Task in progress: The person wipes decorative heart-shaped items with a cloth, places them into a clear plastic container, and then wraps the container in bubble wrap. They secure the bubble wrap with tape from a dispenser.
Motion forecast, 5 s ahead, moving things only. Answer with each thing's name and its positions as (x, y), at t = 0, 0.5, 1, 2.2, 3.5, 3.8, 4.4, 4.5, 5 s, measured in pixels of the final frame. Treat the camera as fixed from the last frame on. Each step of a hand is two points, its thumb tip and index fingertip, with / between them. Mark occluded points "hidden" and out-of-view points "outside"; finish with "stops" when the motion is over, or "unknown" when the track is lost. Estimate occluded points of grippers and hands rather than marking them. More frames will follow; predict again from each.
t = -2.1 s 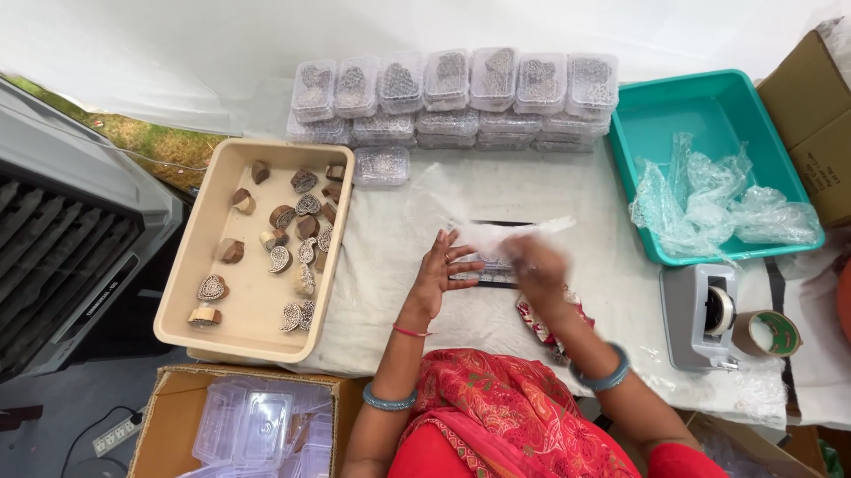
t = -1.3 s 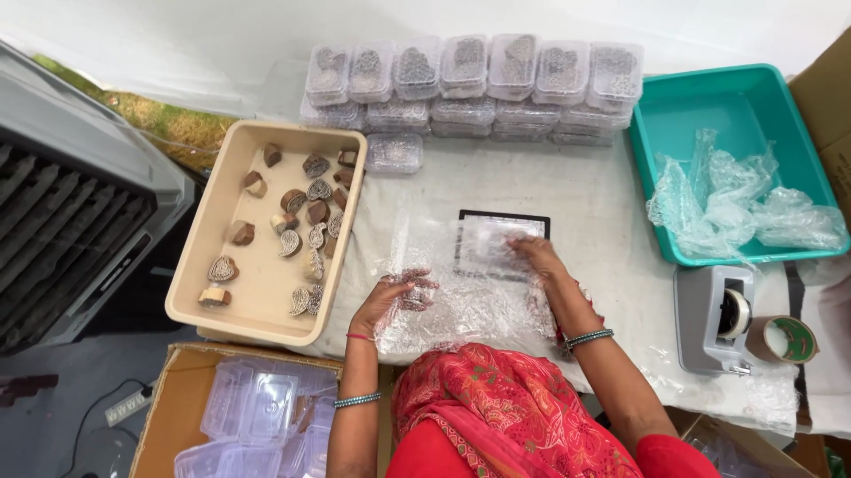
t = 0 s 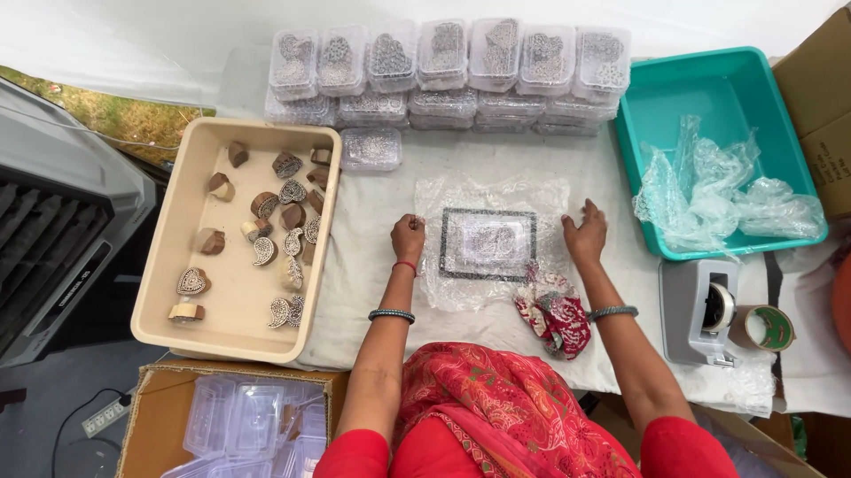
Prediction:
bubble wrap sheet: (489, 243) (488, 239) (485, 244) (492, 243) (491, 230) (491, 226) (500, 218) stops
left hand: (423, 218)/(419, 220) (457, 227)/(447, 200) (415, 261)/(396, 232) (489, 276)/(483, 221) (455, 216)/(453, 235) (464, 247)/(438, 240) (423, 239)/(418, 227) (415, 237)/(411, 225) (493, 267)/(500, 249)
right hand: (564, 217)/(583, 200) (485, 251)/(498, 219) (488, 258)/(502, 221) (492, 274)/(506, 218) (533, 220)/(534, 236) (547, 221)/(548, 237) (586, 243)/(594, 233) (607, 240)/(623, 230) (505, 260)/(504, 236)

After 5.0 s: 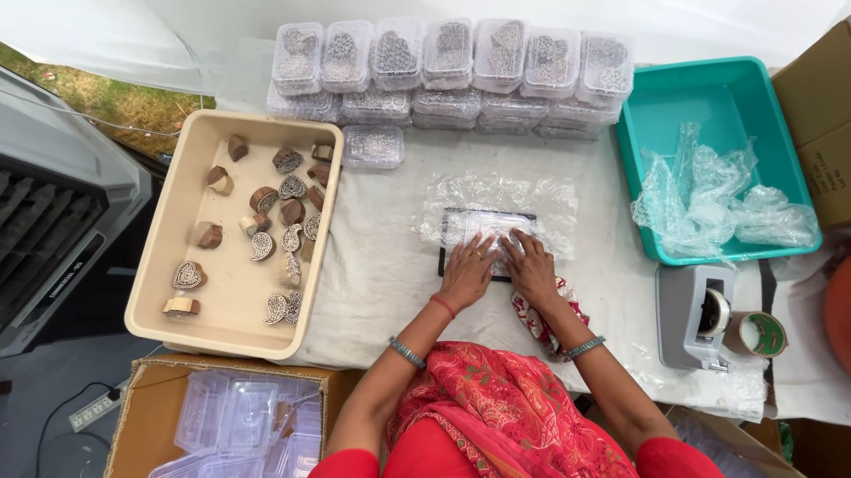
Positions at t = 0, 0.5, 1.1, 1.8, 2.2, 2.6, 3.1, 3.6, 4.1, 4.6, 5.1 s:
left hand: (491, 268)/(498, 250) (486, 257)/(483, 228) (497, 268)/(498, 235) (488, 264)/(495, 235) (479, 254)/(483, 237) (432, 250)/(440, 239) (480, 258)/(492, 231) (480, 257)/(488, 234) (482, 260)/(490, 236) (480, 259)/(488, 234) (472, 286)/(476, 276)
right hand: (504, 261)/(503, 237) (502, 255)/(506, 230) (510, 195)/(515, 173) (497, 232)/(490, 222) (497, 243)/(489, 225) (493, 254)/(490, 226) (496, 257)/(493, 235) (545, 229)/(558, 213) (584, 243)/(577, 228) (517, 266)/(519, 244) (496, 256)/(494, 231)

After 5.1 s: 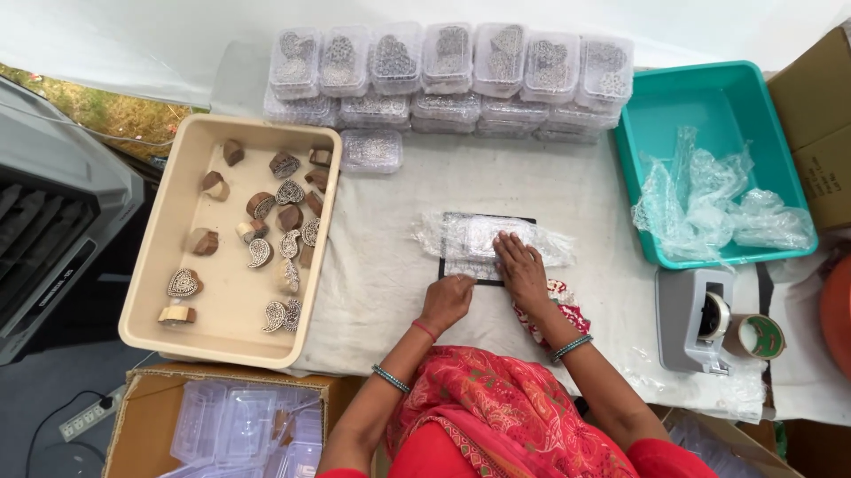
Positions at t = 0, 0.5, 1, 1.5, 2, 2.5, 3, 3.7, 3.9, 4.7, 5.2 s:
strip of clear tape: hidden hidden hidden hidden hidden hidden (697, 345) (712, 361) (712, 363) (709, 348) (717, 418)
left hand: (473, 293)/(477, 283) (469, 266)/(477, 242) (471, 267)/(484, 244) (476, 257)/(483, 254) (476, 253)/(483, 249) (479, 256)/(492, 241) (480, 254)/(488, 242) (482, 254)/(489, 242) (481, 252)/(489, 243) (474, 255)/(484, 239) (493, 276)/(493, 248)
right hand: (497, 263)/(495, 238) (498, 271)/(496, 238) (503, 271)/(499, 245) (493, 267)/(493, 242) (512, 274)/(508, 251) (614, 324)/(613, 313) (710, 352)/(709, 354) (725, 366)/(722, 374) (720, 378)/(714, 384) (715, 366)/(713, 369) (714, 409)/(723, 412)

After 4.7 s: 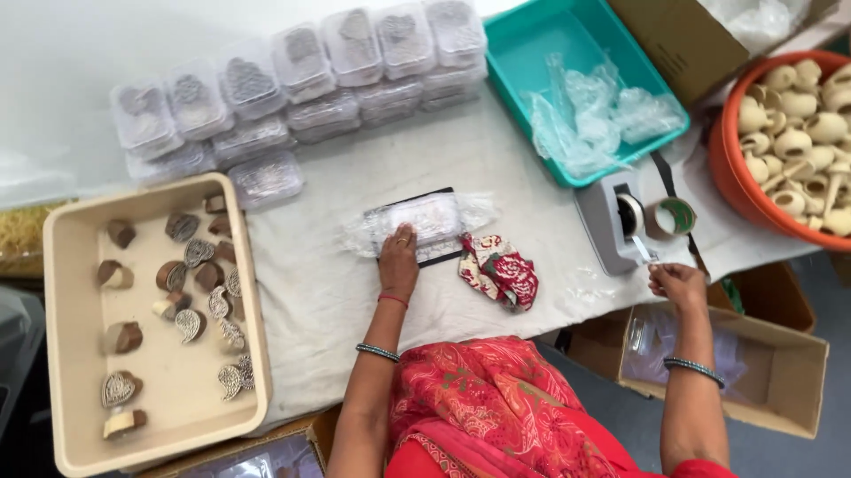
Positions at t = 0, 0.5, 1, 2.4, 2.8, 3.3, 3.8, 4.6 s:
bubble wrap sheet: (418, 222) (428, 223) (424, 220) (423, 219) (423, 217) (419, 221) (435, 217) (441, 219)
strip of clear tape: (642, 251) (669, 308) (426, 227) hidden hidden hidden hidden hidden
left hand: (408, 246)/(412, 227) (432, 259)/(423, 232) (419, 257)/(424, 230) (414, 261)/(422, 231) (412, 267)/(408, 239) (383, 248)/(371, 249) (399, 232)/(376, 242) (383, 222)/(376, 232)
right hand: (651, 265)/(651, 268) (664, 302)/(672, 301) (431, 220)/(435, 224) (448, 244)/(463, 247) (430, 252)/(418, 227) (408, 219)/(405, 208) (397, 227)/(387, 209) (398, 244)/(389, 225)

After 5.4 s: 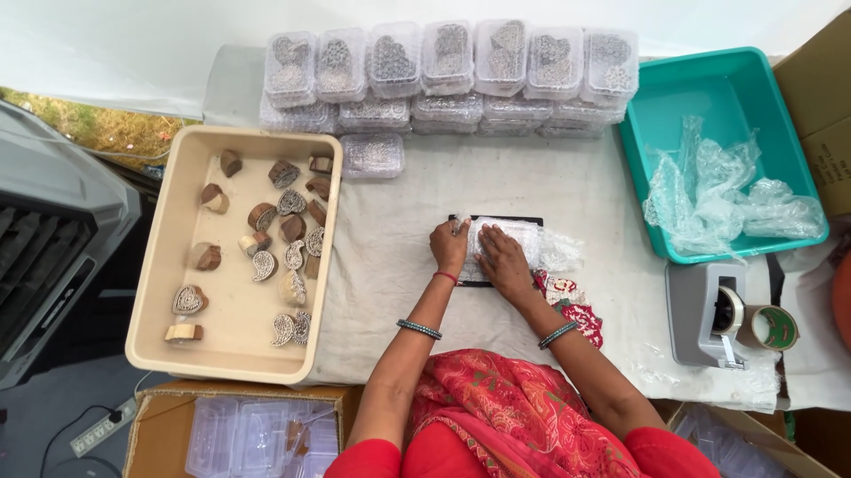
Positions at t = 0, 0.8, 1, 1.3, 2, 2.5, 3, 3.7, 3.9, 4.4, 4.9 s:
left hand: (470, 217)/(463, 227) (483, 219)/(480, 243) (482, 216)/(477, 210) (464, 228)/(467, 220) (483, 251)/(488, 222) (475, 249)/(488, 221) (459, 249)/(466, 226) (466, 251)/(467, 247) (468, 251)/(467, 248) (478, 253)/(485, 234) (482, 250)/(490, 226)
right hand: (477, 255)/(481, 230) (492, 230)/(512, 206) (494, 233)/(509, 208) (506, 236)/(509, 233) (489, 257)/(491, 229) (509, 247)/(509, 221) (496, 266)/(491, 242) (494, 265)/(487, 246) (496, 267)/(485, 246) (497, 249)/(495, 241) (506, 257)/(498, 249)

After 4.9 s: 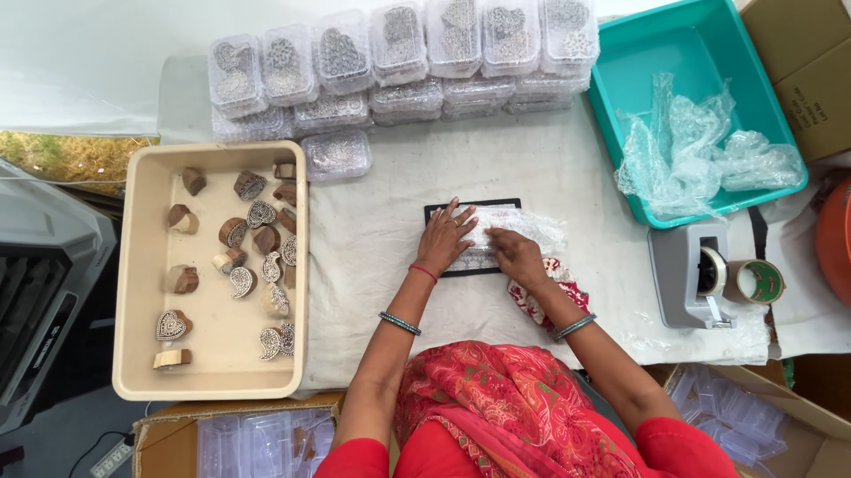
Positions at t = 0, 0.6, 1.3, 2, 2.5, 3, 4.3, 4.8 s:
right hand: (497, 249)/(489, 241) (485, 236)/(483, 214) (547, 215)/(557, 197) (543, 207)/(538, 191) (515, 233)/(513, 210) (538, 199)/(537, 190) (543, 220)/(543, 213) (543, 224)/(553, 189)

